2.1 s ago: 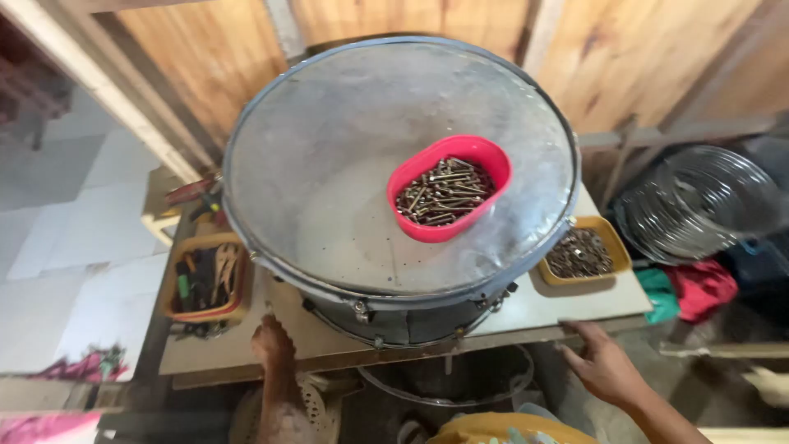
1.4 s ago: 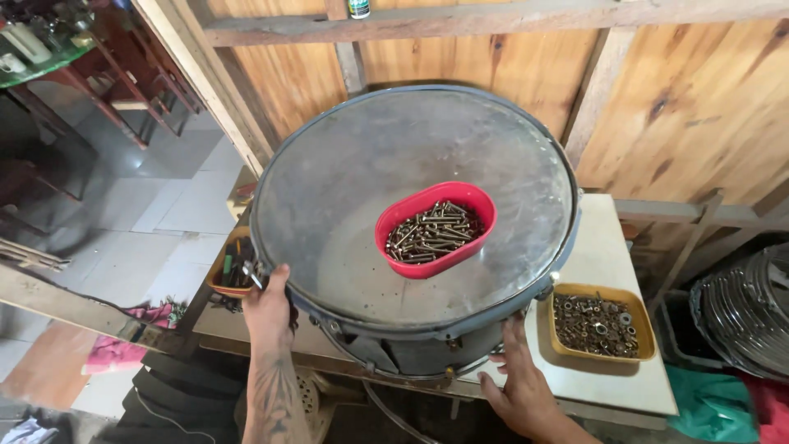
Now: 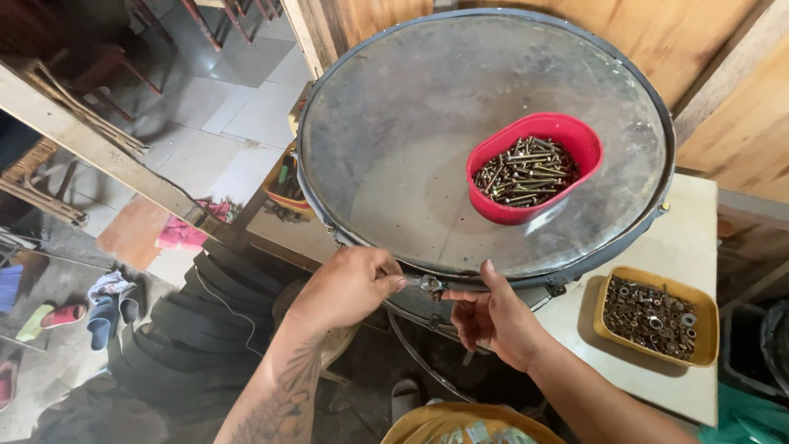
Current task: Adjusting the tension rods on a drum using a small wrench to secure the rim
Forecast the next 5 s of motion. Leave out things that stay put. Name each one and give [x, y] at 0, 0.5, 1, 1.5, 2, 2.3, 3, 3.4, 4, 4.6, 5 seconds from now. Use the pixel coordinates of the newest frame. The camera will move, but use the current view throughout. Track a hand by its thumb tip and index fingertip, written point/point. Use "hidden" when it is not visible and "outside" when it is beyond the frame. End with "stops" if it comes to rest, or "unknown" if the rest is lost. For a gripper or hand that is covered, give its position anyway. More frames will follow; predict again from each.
small silver wrench: [413, 282] [411, 287] [478, 320] [408, 305] [418, 342] [483, 329] [420, 298] [481, 321] [420, 297] [457, 344] [439, 341]
left hand: [404, 279]/[400, 283] [407, 289]/[402, 296] [468, 305]/[471, 311] [406, 304]/[408, 300] [433, 314]/[432, 326] [474, 305]/[482, 318] [419, 301]/[415, 321] [465, 300]/[467, 322] [414, 298]/[403, 330] [457, 330]/[469, 343] [447, 341]/[452, 362]
right hand: [489, 263]/[439, 299] [485, 266]/[442, 302] [482, 273]/[449, 297] [490, 272]/[437, 306] [493, 272]/[440, 304] [486, 272]/[459, 298] [491, 275]/[438, 304] [483, 275]/[471, 314] [489, 273]/[436, 303] stops

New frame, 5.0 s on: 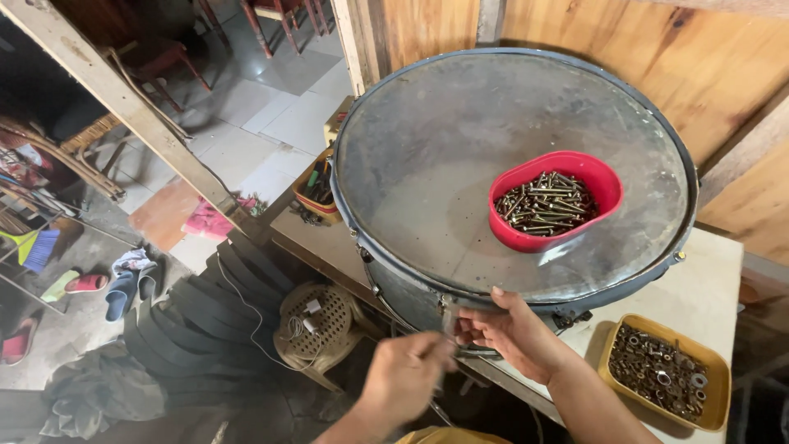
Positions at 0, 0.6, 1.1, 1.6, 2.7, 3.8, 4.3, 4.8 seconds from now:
small silver wrench: [445, 345] [418, 301] [496, 337] [428, 309] [432, 314] [436, 311] [415, 340] [443, 322]
left hand: [452, 346]/[455, 367] [409, 296]/[411, 306] [487, 322]/[494, 327] [421, 314]/[425, 319] [425, 321]/[430, 336] [429, 318]/[433, 317] [436, 316]/[434, 328] [436, 325]/[440, 319]
right hand: [497, 290]/[446, 314] [500, 290]/[446, 313] [492, 289]/[479, 332] [500, 289]/[444, 312] [496, 290]/[444, 310] [497, 291]/[446, 314] [496, 292]/[442, 313] [497, 292]/[441, 320]

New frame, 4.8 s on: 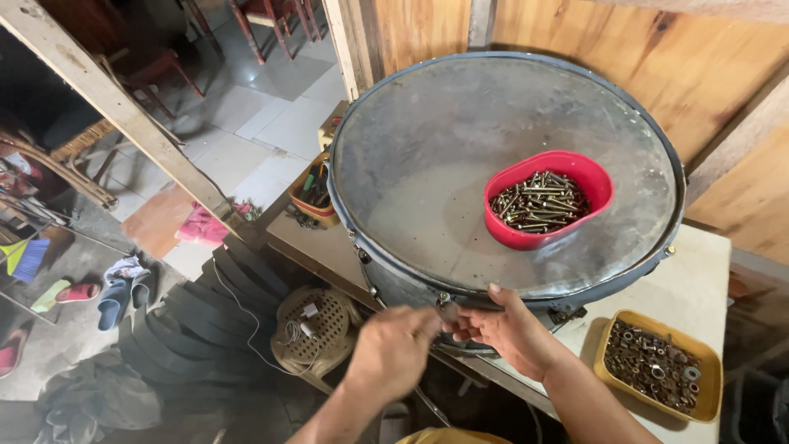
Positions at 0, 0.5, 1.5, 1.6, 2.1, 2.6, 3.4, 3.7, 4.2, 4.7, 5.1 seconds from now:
small silver wrench: [441, 318] [428, 298] [424, 300] [429, 297] [483, 335] [429, 304] [466, 347] [465, 336] [432, 296] [492, 350] [432, 297]
left hand: [435, 322]/[439, 316] [425, 291]/[403, 318] [418, 301]/[416, 312] [423, 296]/[412, 323] [469, 309]/[475, 322] [425, 312]/[425, 298] [458, 317]/[462, 331] [471, 331]/[471, 346] [428, 293]/[413, 310] [498, 358]/[504, 368] [424, 297]/[408, 319]
right hand: [493, 288]/[439, 317] [492, 288]/[443, 313] [494, 287]/[443, 312] [494, 287]/[443, 312] [490, 289]/[451, 315] [497, 287]/[447, 312] [491, 288]/[447, 311] [496, 287]/[465, 333] [495, 286]/[446, 311] stops

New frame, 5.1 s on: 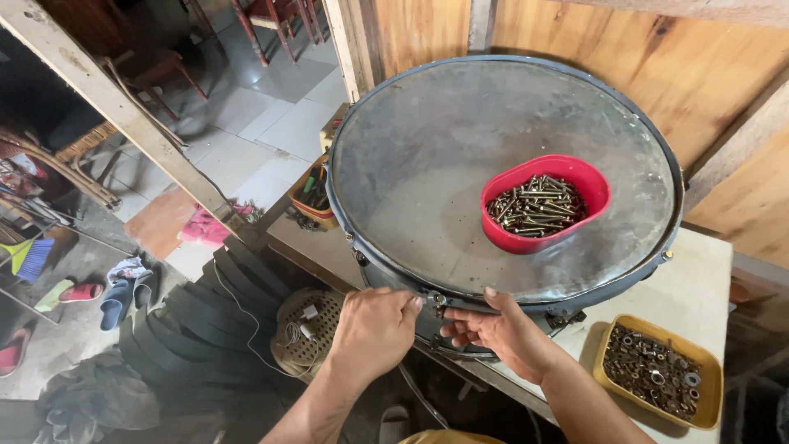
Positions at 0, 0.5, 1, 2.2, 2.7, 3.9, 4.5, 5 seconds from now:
small silver wrench: [427, 301] [488, 399] [428, 298] [419, 301] [422, 330] [425, 299] [422, 313] [416, 315]
left hand: [418, 302]/[403, 323] [499, 378]/[502, 405] [425, 297]/[408, 326] [428, 302]/[410, 301] [436, 331]/[433, 335] [432, 299]/[430, 290] [429, 305]/[422, 306] [428, 308]/[417, 317]
right hand: [492, 291]/[441, 316] [491, 290]/[439, 319] [493, 290]/[442, 316] [488, 293]/[437, 317] [488, 294]/[438, 316] [482, 302]/[442, 312] [460, 327]/[438, 319] [459, 328]/[437, 322]

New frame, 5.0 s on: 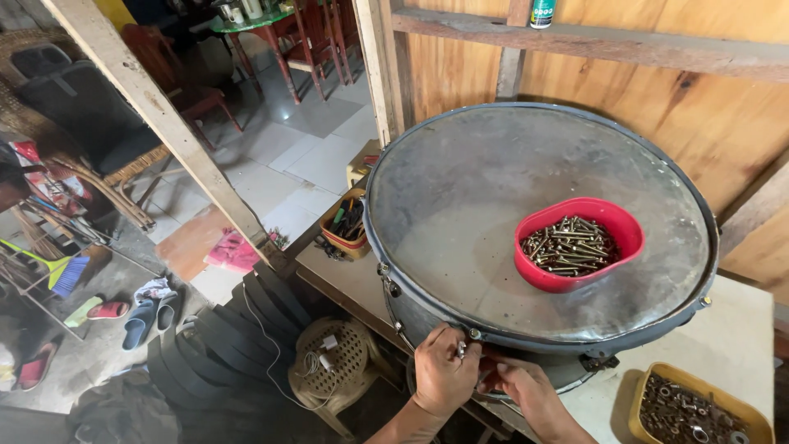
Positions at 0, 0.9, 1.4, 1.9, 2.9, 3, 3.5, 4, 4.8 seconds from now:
small silver wrench: [460, 350] [465, 356] [472, 358] [478, 336] [564, 411] [530, 396] [481, 337] [549, 436] [486, 337]
left hand: [472, 344]/[461, 352] [473, 346]/[463, 361] [480, 345]/[474, 356] [477, 344]/[480, 329] [570, 392]/[556, 406] [543, 387]/[542, 385] [472, 336]/[472, 337] [563, 413]/[560, 413] [477, 348]/[480, 335]
right hand: [500, 367]/[476, 359] [501, 365]/[510, 381] [503, 368]/[488, 374] [546, 332]/[485, 353] [546, 332]/[496, 358] [547, 334]/[505, 353] [551, 332]/[494, 354] [557, 334]/[500, 357] [558, 332]/[500, 354]

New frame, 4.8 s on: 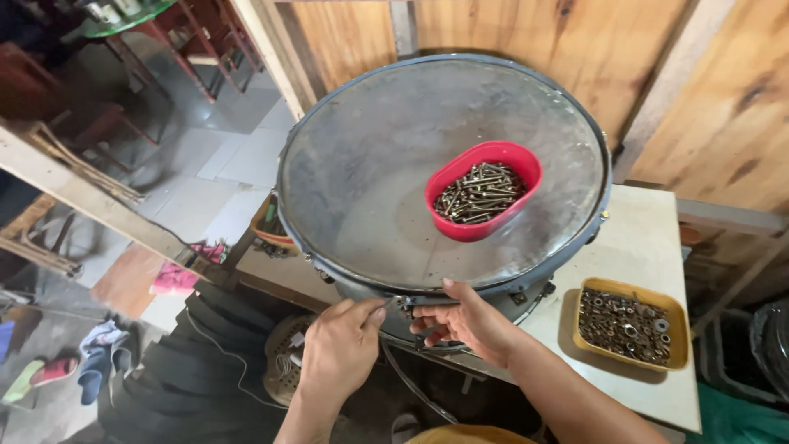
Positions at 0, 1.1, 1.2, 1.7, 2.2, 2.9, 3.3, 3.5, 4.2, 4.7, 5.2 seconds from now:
small silver wrench: [387, 303] [394, 356] [420, 344] [441, 334] [457, 360] [481, 365] [378, 381] [312, 393] [293, 342] [280, 306] [331, 288]
large dark drum with clear head: [443, 191] [443, 191] [443, 191] [443, 191] [403, 180] [395, 179] [406, 178] [409, 180] [418, 184] [399, 184] [416, 196]
yellow tray of washers and nuts: [630, 326] [630, 326] [630, 326] [630, 326] [630, 326] [530, 310] [421, 363] [351, 365] [271, 259] [277, 252] [277, 252]
left hand: [378, 316]/[382, 303] [399, 317]/[398, 331] [409, 311]/[416, 321] [445, 352]/[449, 352] [460, 349]/[456, 345] [499, 328]/[502, 335] [401, 409]/[395, 408] [327, 396]/[338, 395] [276, 283]/[281, 288] [289, 303]/[290, 314] [340, 287]/[345, 277]
right hand: [449, 281]/[411, 314] [435, 286]/[394, 316] [436, 286]/[411, 307] [477, 271]/[442, 307] [454, 240]/[426, 277] [429, 238]/[406, 273] [428, 242]/[403, 276] [431, 241]/[408, 275] [448, 241]/[425, 266] [427, 236]/[405, 272] [450, 259]/[425, 292]

